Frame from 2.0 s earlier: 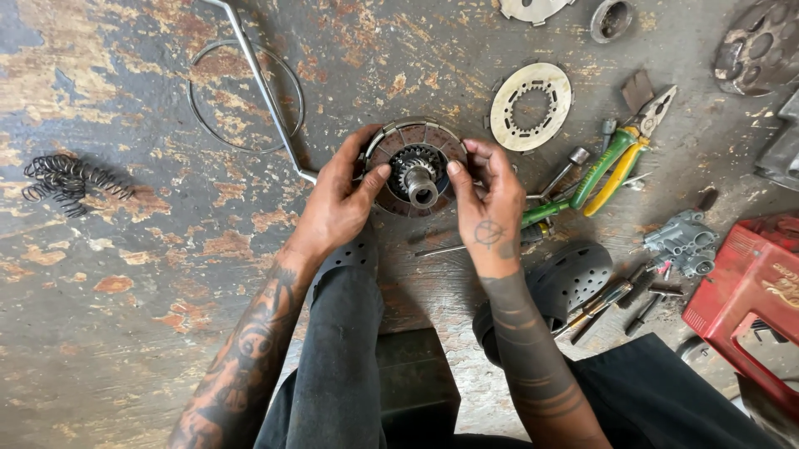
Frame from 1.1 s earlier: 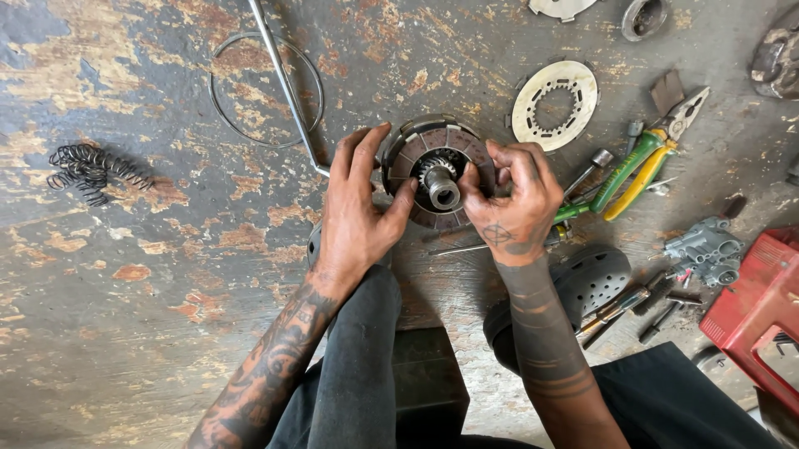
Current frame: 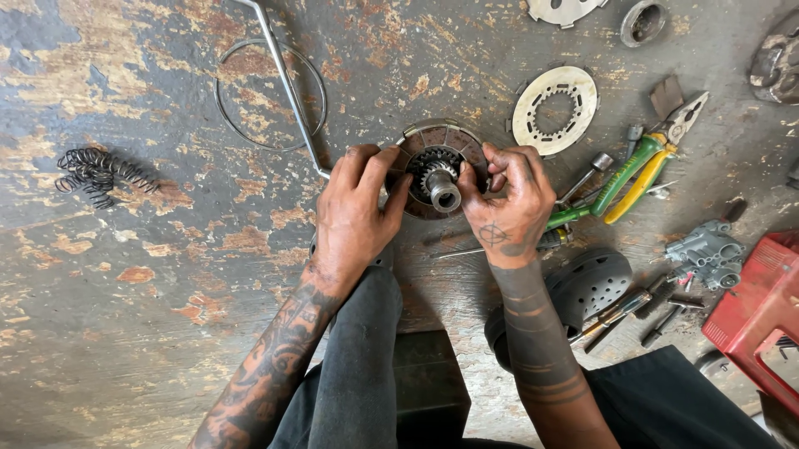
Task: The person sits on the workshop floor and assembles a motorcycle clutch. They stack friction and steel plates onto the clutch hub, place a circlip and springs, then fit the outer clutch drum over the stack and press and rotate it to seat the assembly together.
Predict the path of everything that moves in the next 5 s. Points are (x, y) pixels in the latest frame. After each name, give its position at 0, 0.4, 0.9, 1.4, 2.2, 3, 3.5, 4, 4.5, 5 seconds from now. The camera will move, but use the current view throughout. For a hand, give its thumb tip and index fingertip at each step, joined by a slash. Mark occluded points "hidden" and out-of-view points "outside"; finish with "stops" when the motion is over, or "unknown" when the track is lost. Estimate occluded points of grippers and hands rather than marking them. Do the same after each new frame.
slotted steel clutch plate: (554, 110) (554, 110) (553, 114) (564, 128) (516, 184) (436, 174) stops
dark steel-backed friction plate: hidden hidden hidden (550, 119) (550, 119) (550, 119) (550, 119) (550, 119) (547, 117) (547, 222)
left hand: (407, 177)/(398, 150) (398, 170)/(391, 137) (397, 169)/(392, 127) (396, 168)/(388, 126) (391, 160)/(387, 127) (402, 187)/(392, 150) (404, 166)/(391, 130) (380, 151)/(381, 112) (370, 150)/(373, 111) (382, 149)/(390, 141)
right hand: (468, 164)/(482, 151) (472, 156)/(492, 132) (554, 131)/(598, 111) (587, 137)/(616, 116) (549, 184)/(568, 159) (473, 169)/(495, 144) (472, 164)/(488, 140) (562, 128)/(599, 101) (575, 118)/(610, 92) (537, 208)/(539, 216)

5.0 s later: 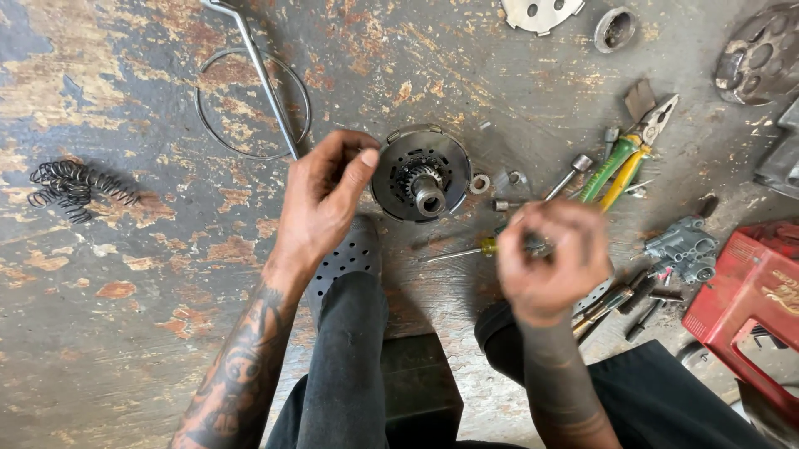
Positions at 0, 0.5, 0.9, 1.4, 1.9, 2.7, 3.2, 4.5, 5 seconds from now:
clutch drum with geared shaft: (421, 175) (421, 175) (421, 175) (421, 175) (421, 175) (421, 175) (421, 175) (421, 175) (453, 155)
dark steel-backed friction plate: (531, 224) (429, 184) (430, 180) (431, 177) (430, 169) (430, 169) (430, 169) (430, 169) (454, 156)
large wire circlip: (253, 104) (253, 104) (253, 104) (253, 104) (253, 104) (253, 102) (247, 135) (231, 104) (231, 104)
left hand: (369, 156)/(377, 148) (398, 163)/(396, 136) (408, 158)/(407, 124) (402, 156)/(400, 135) (344, 136)/(336, 110) (229, 144)/(213, 124) (199, 150)/(163, 113) (220, 165)/(193, 148) (425, 177)/(399, 133)
right hand: (522, 210)/(525, 218) (419, 231)/(415, 232) (403, 233)/(402, 230) (411, 228)/(405, 220) (501, 167)/(513, 147) (580, 93)/(597, 73) (562, 127)/(574, 111) (669, 243)/(685, 237) (682, 263)/(698, 255)

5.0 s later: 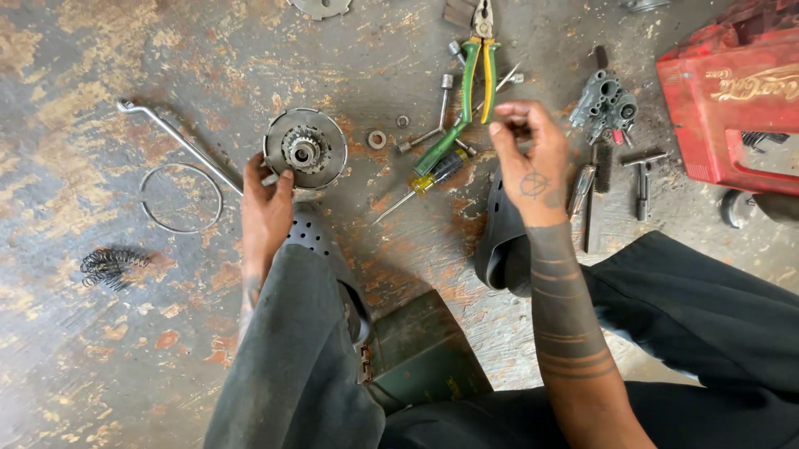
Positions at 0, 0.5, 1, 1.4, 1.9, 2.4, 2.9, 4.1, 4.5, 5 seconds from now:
clutch drum with geared shaft: (305, 148) (299, 147) (302, 149) (302, 150) (305, 148) (301, 138) (294, 135) (309, 156) (303, 157) (303, 156)
dark steel-backed friction plate: (305, 148) (298, 147) (301, 149) (301, 150) (304, 148) (300, 138) (293, 135) (309, 156) stops
left hand: (286, 172)/(261, 155) (281, 176)/(267, 155) (278, 176)/(262, 156) (277, 177)/(262, 158) (276, 177)/(264, 160) (270, 163)/(264, 151) (258, 156)/(264, 149) (268, 180)/(252, 156) (265, 180)/(250, 157) (275, 197)/(240, 158)
right hand: (493, 119)/(495, 106) (340, 152)/(351, 133) (326, 150)/(331, 128) (323, 150)/(329, 130) (322, 147)/(331, 128) (320, 135)/(333, 122) (309, 125)/(324, 118) (327, 155)/(334, 144) (316, 159)/(335, 126) (323, 196)/(304, 125)

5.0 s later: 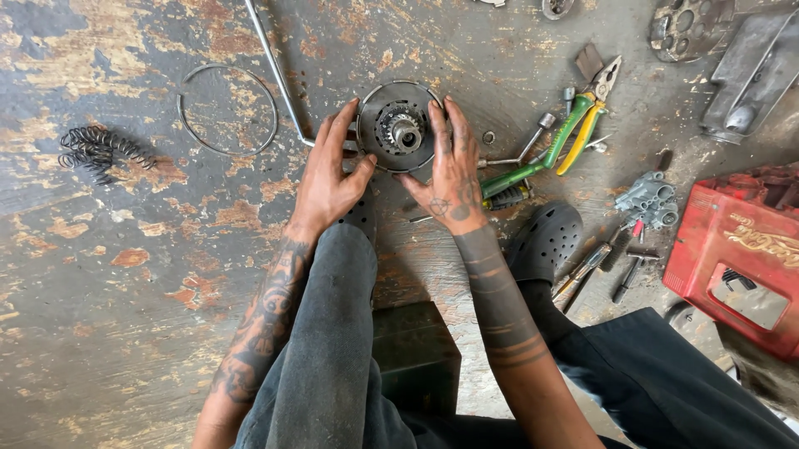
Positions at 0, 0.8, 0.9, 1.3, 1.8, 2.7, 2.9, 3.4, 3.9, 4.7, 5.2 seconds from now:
large wire circlip: (227, 110) (227, 110) (227, 110) (227, 110) (231, 104) (221, 116) (214, 118) (218, 121) (402, 139) (417, 129) (438, 133)
left hand: (371, 160)/(354, 102) (290, 129)/(269, 96) (247, 129)/(216, 99) (243, 146)/(240, 145) (246, 145)/(241, 136) (220, 138)/(217, 136) (203, 146)/(198, 134) (173, 156)/(170, 145) (242, 126)/(251, 109) (379, 122)/(374, 94) (384, 111)/(381, 95)
right hand: (400, 176)/(433, 102) (388, 183)/(446, 130) (395, 196)/(453, 155) (417, 196)/(463, 159) (496, 158)/(502, 147) (363, 198)/(353, 189) (281, 163)/(265, 144) (230, 92)/(235, 65) (459, 150)/(467, 149) (461, 142)/(465, 142) (487, 145)/(486, 145)

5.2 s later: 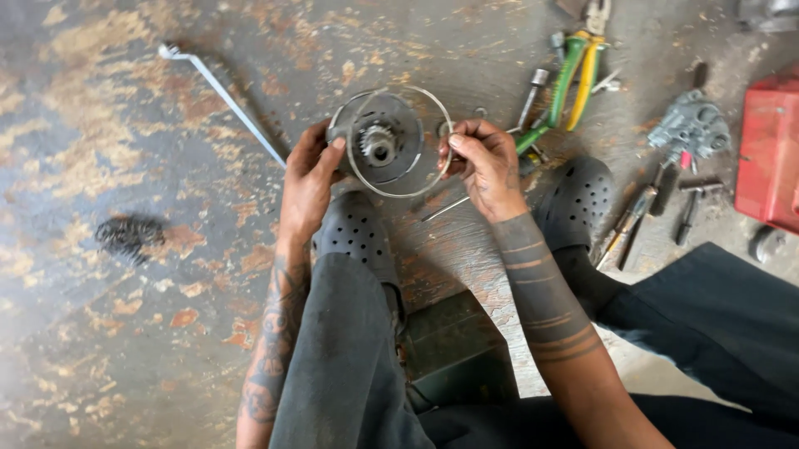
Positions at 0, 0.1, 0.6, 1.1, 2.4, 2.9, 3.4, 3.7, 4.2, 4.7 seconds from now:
clutch drum with geared shaft: (376, 140) (365, 136) (355, 137) (358, 138) (368, 145) (369, 142) stops
dark steel-backed friction plate: (376, 140) (365, 136) (355, 137) (358, 138) (368, 145) (369, 142) stops
large wire circlip: (399, 141) (411, 121) (437, 92) (393, 139) (371, 143) stops
left hand: (338, 140)/(335, 122) (346, 143)/(337, 123) (342, 141)/(339, 125) (315, 137)/(320, 120) (330, 139)/(323, 117) (334, 144)/(322, 118) (333, 143)/(325, 121) (328, 133)/(324, 119) (331, 141)/(326, 116) (327, 129)/(323, 116)
right hand: (454, 136)/(455, 135) (464, 125)/(465, 125) (473, 121)/(473, 121) (442, 142)/(445, 139) (413, 147)/(421, 130) (411, 150)/(415, 133) (411, 143)/(419, 133) (408, 135)/(413, 127) (412, 131)/(417, 123) (405, 138)/(412, 122)

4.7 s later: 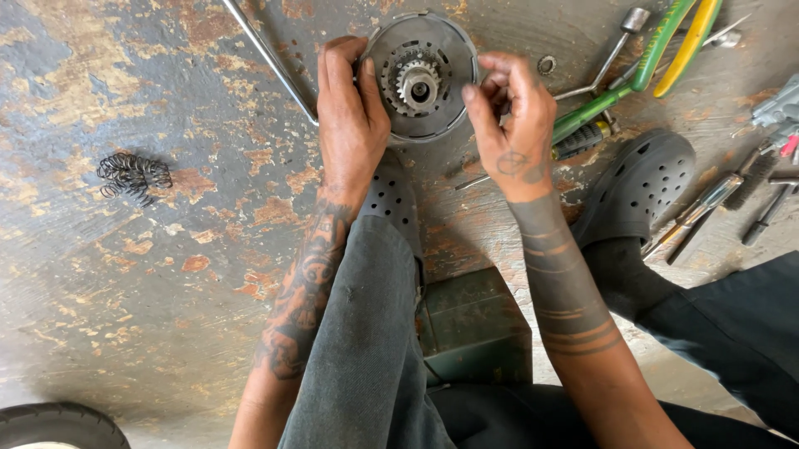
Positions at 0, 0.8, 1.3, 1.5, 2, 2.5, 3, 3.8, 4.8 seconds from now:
clutch drum with geared shaft: (419, 79) (425, 89) (440, 79) (439, 68) (438, 61) (427, 59) (438, 63) (453, 75) hidden
dark steel-backed friction plate: (419, 79) (425, 89) (440, 79) (439, 68) (438, 61) (427, 59) (438, 63) (453, 75) hidden
large wire circlip: (419, 79) (426, 89) (441, 79) (439, 68) (438, 61) (427, 59) (438, 63) (453, 75) hidden
left hand: (368, 64)/(365, 46) (378, 72)/(377, 53) (394, 57)/(393, 44) (390, 50)/(386, 35) (394, 58)/(386, 43) (372, 64)/(364, 48) (402, 90)/(376, 65) (409, 116)/(392, 70) unknown
right hand: (465, 84)/(478, 62) (472, 89)/(469, 54) (489, 104)/(496, 51) (455, 131)/(471, 78) (475, 114)/(473, 86) (477, 111)/(472, 80) (441, 129)/(477, 63) (480, 80)/(509, 54) unknown

